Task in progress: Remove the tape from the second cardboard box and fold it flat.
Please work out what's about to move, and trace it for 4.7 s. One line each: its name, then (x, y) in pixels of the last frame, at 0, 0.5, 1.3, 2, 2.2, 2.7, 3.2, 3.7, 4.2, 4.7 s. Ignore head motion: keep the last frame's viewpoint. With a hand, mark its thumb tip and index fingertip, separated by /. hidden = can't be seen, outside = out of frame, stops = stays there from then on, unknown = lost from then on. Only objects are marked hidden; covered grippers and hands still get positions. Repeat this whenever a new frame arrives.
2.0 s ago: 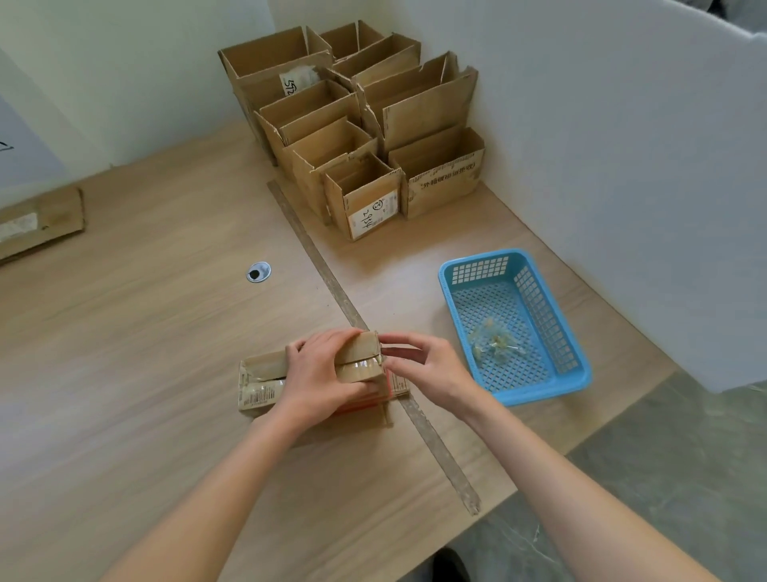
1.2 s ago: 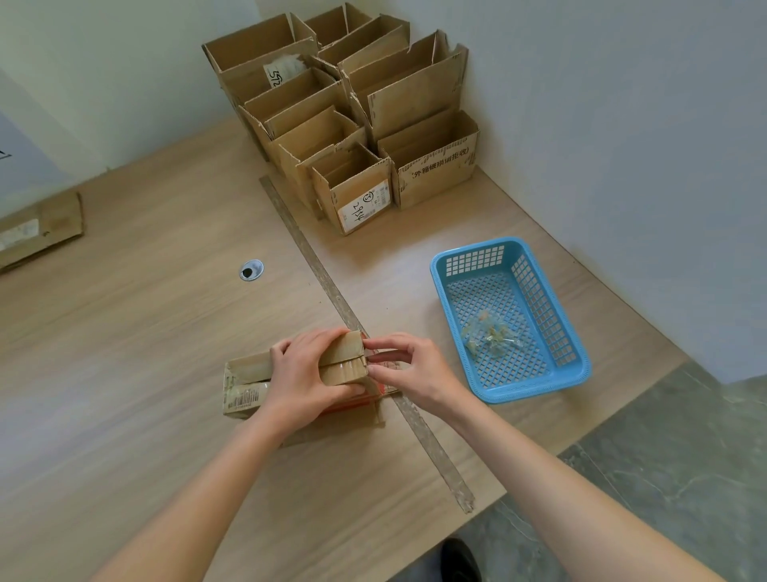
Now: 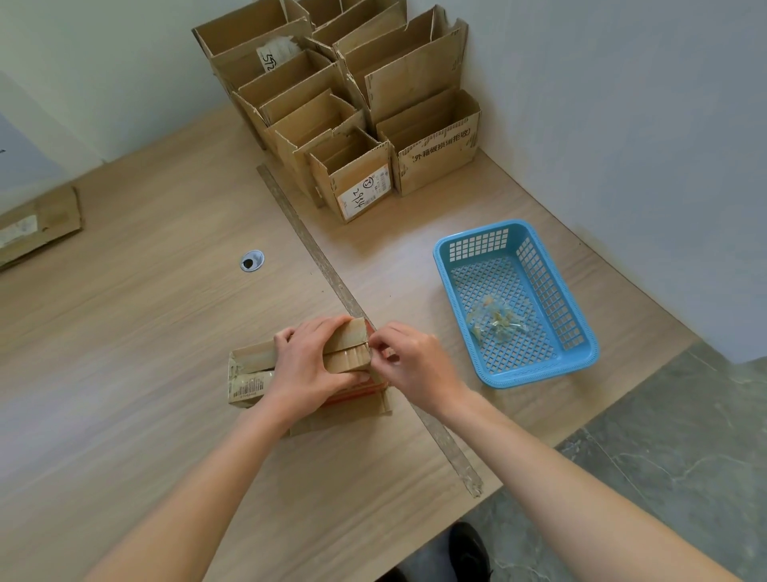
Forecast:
cardboard box with red print: (309, 370) (310, 367) (310, 371) (311, 375) (313, 375) (314, 373) (325, 368) (308, 340) (340, 364) (329, 373)
clear tape strip with cardboard scrap: hidden hidden hidden hidden hidden hidden hidden (316, 334) (326, 380) (346, 354)
left hand: (370, 376)/(353, 319) (367, 376)/(355, 320) (367, 377)/(357, 321) (370, 380)/(361, 324) (371, 383)/(362, 324) (369, 384)/(361, 325) (371, 398)/(375, 335) (306, 401)/(303, 372) (320, 425)/(297, 368) (299, 419)/(288, 360)
right hand: (376, 348)/(376, 348) (392, 338)/(386, 338) (384, 343)/(395, 345) (384, 372)/(385, 363) (386, 367)/(387, 359) (398, 355)/(398, 348) (376, 336)/(375, 334) (346, 371)/(352, 374) (314, 403)/(317, 403) (365, 340)/(368, 344)

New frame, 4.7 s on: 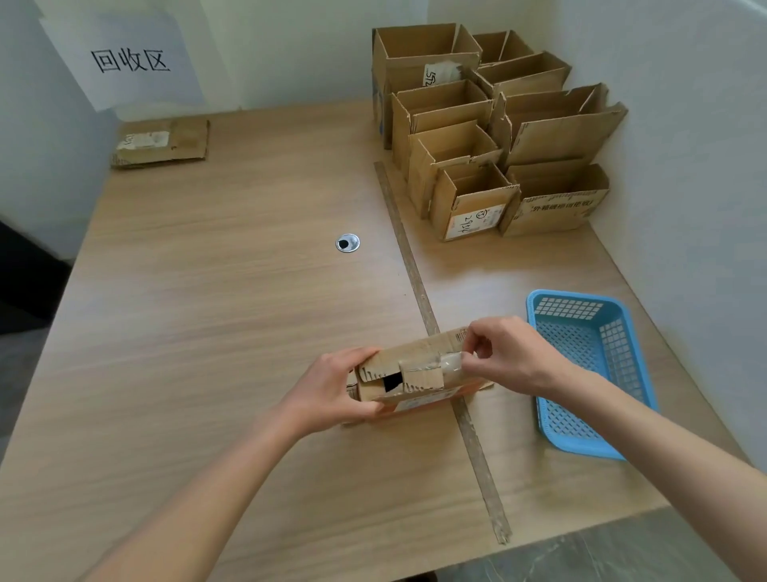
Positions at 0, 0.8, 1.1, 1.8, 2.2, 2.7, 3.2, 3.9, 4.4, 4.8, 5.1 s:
cardboard box with red print: (417, 373) (427, 397) (436, 397) (437, 403) (435, 406) (449, 398) (462, 387) (442, 384) (439, 387) (442, 391) (437, 386)
clear tape strip with cardboard scrap: (446, 364) (423, 381) (433, 378) (435, 387) (434, 391) (446, 390) (439, 381) (583, 355) (560, 382) (548, 398) (588, 392)
left hand: (379, 405)/(381, 347) (379, 372)/(398, 351) (408, 364)/(413, 345) (403, 379)/(419, 361) (407, 371)/(419, 357) (416, 427)/(407, 365) (432, 428)/(416, 381) (407, 416)/(410, 345) (486, 418)/(466, 353) (480, 420)/(468, 358) (472, 416)/(463, 351)
right hand: (468, 357)/(471, 362) (442, 367)/(445, 367) (446, 367)/(448, 369) (446, 379)/(452, 382) (446, 375)/(448, 379) (518, 331)/(515, 342) (424, 385)/(422, 374) (599, 357)/(590, 335) (506, 373)/(518, 374) (516, 380)/(517, 389) (572, 366)/(569, 362)

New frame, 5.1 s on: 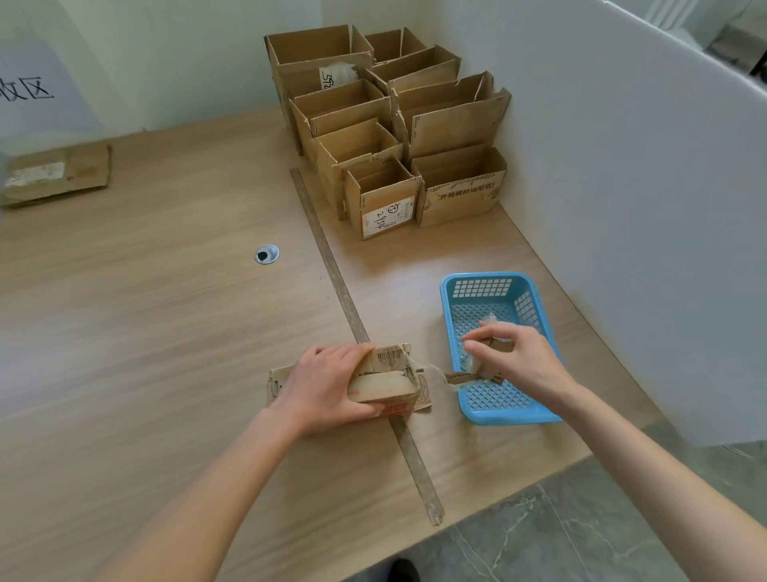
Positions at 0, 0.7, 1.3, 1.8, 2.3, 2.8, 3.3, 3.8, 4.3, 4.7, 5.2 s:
cardboard box with red print: (348, 384) (344, 383) (347, 391) (347, 397) (344, 395) (346, 395) (346, 394) (334, 396) (342, 381) (335, 373) (326, 339)
clear tape strip with cardboard scrap: (479, 366) (450, 372) (424, 377) (435, 348) (502, 349) (501, 367) (495, 363) (508, 365) stops
left hand: (381, 408)/(373, 345) (378, 406)/(370, 345) (377, 412)/(372, 351) (381, 423)/(377, 360) (377, 421)/(373, 358) (377, 423)/(373, 362) (382, 423)/(377, 356) (319, 377)/(315, 355) (312, 401)/(293, 348) (285, 373)/(284, 337) (241, 335)/(250, 317)
right hand: (466, 343)/(465, 340) (412, 414)/(395, 392) (420, 386)/(425, 383) (400, 369)/(399, 345) (498, 318)/(494, 316) (508, 372)/(512, 368) (506, 341)/(499, 330) (362, 413)/(361, 378) (352, 414)/(376, 406) (381, 377)/(385, 317) (408, 315)/(386, 295)

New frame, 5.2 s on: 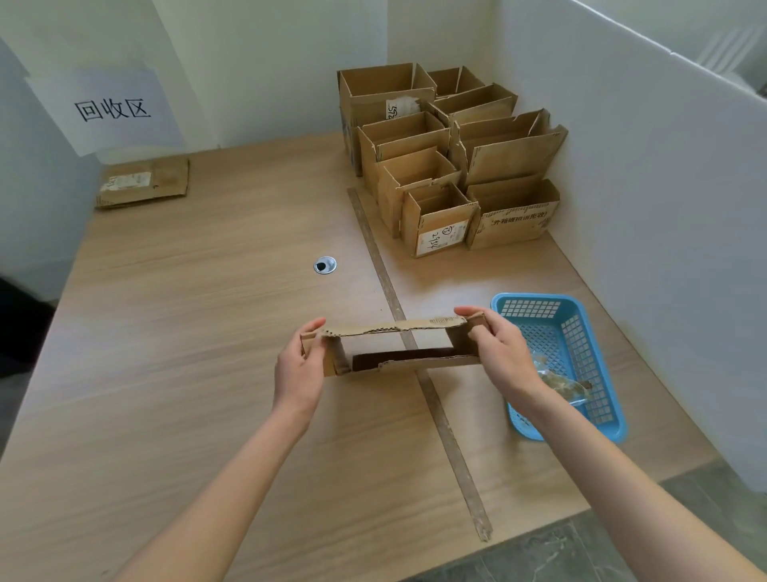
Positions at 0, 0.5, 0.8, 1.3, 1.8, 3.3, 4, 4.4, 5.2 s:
cardboard box with red print: (395, 346) (374, 382) (376, 387) (375, 384) (368, 396) (370, 396) (345, 388) (128, 351) outside
left hand: (318, 336)/(326, 320) (313, 394)/(303, 377) (335, 416)/(303, 392) (336, 340)/(312, 321) (336, 377)/(335, 339) (345, 398)/(319, 366) (330, 411)/(275, 354) (70, 388)/outside outside
right hand: (474, 329)/(454, 309) (429, 426)/(397, 409) (397, 411)/(399, 380) (393, 406)/(415, 351) (372, 403)/(393, 345) (399, 389)/(411, 361) (372, 402)/(386, 355) (142, 373)/(165, 301) outside

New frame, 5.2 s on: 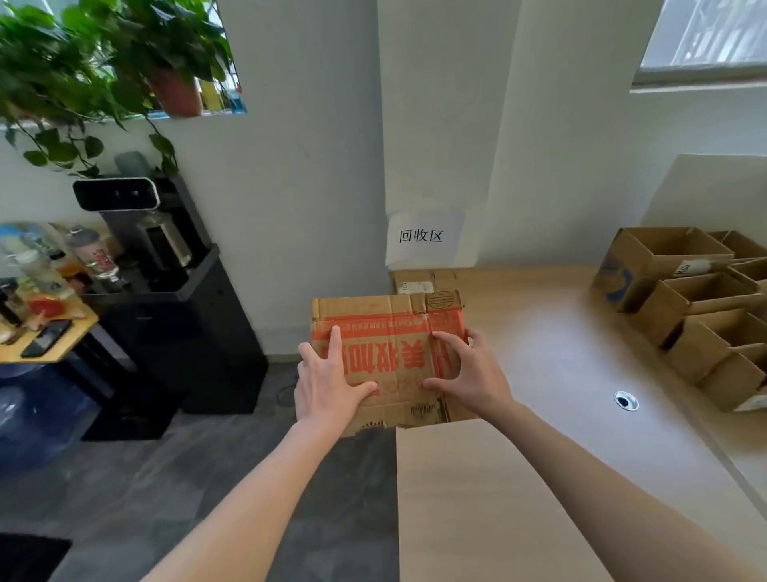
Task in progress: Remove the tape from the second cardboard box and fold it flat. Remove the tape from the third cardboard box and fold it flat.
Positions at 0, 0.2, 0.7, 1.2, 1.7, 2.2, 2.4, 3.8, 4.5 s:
cardboard box with red print: (387, 360) (383, 334) (412, 301) (423, 281) (428, 288) (425, 284) (431, 285) stops
left hand: (380, 380)/(330, 322) (375, 348)/(337, 296) (405, 311)/(377, 274) (418, 287)/(399, 265) (427, 294)/(421, 280) (427, 290)/(421, 277) (430, 281)/(426, 267) outside outside
right hand: (421, 380)/(436, 331) (409, 352)/(425, 313) (431, 317)/(445, 287) (439, 291)/(448, 272) (431, 285)/(442, 272) (432, 281)/(441, 269) (441, 277)/(451, 263) outside outside

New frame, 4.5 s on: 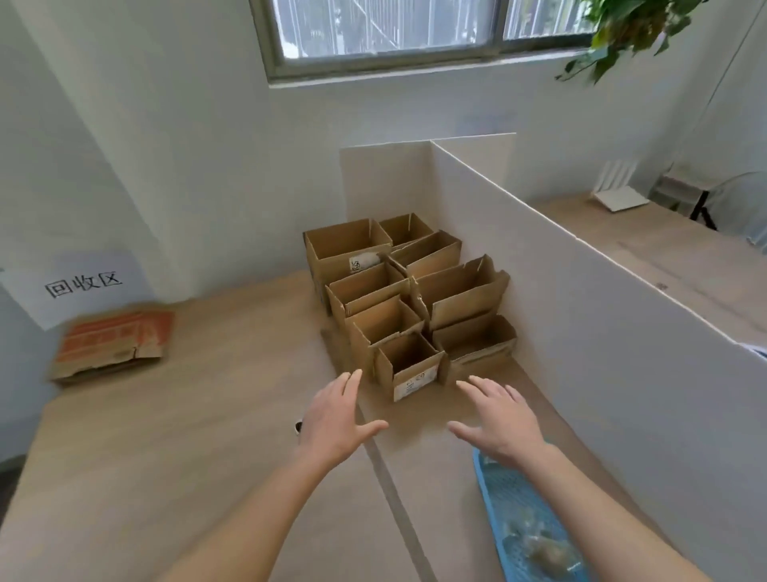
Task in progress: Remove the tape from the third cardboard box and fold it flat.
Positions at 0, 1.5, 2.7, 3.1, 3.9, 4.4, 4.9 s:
small cardboard box with white handwritten label: (409, 366) (385, 385) (313, 571) (308, 560) (318, 548) stops
left hand: (389, 419)/(357, 367) (380, 399)/(354, 380) outside/(273, 530) outside/(273, 525) (328, 581)/(301, 513) stops
right hand: (446, 418)/(458, 377) (408, 434)/(419, 379) (344, 529)/(349, 519) (324, 569)/(342, 502) (346, 564)/(353, 530) (357, 551)/(353, 537) (361, 550)/(351, 539)

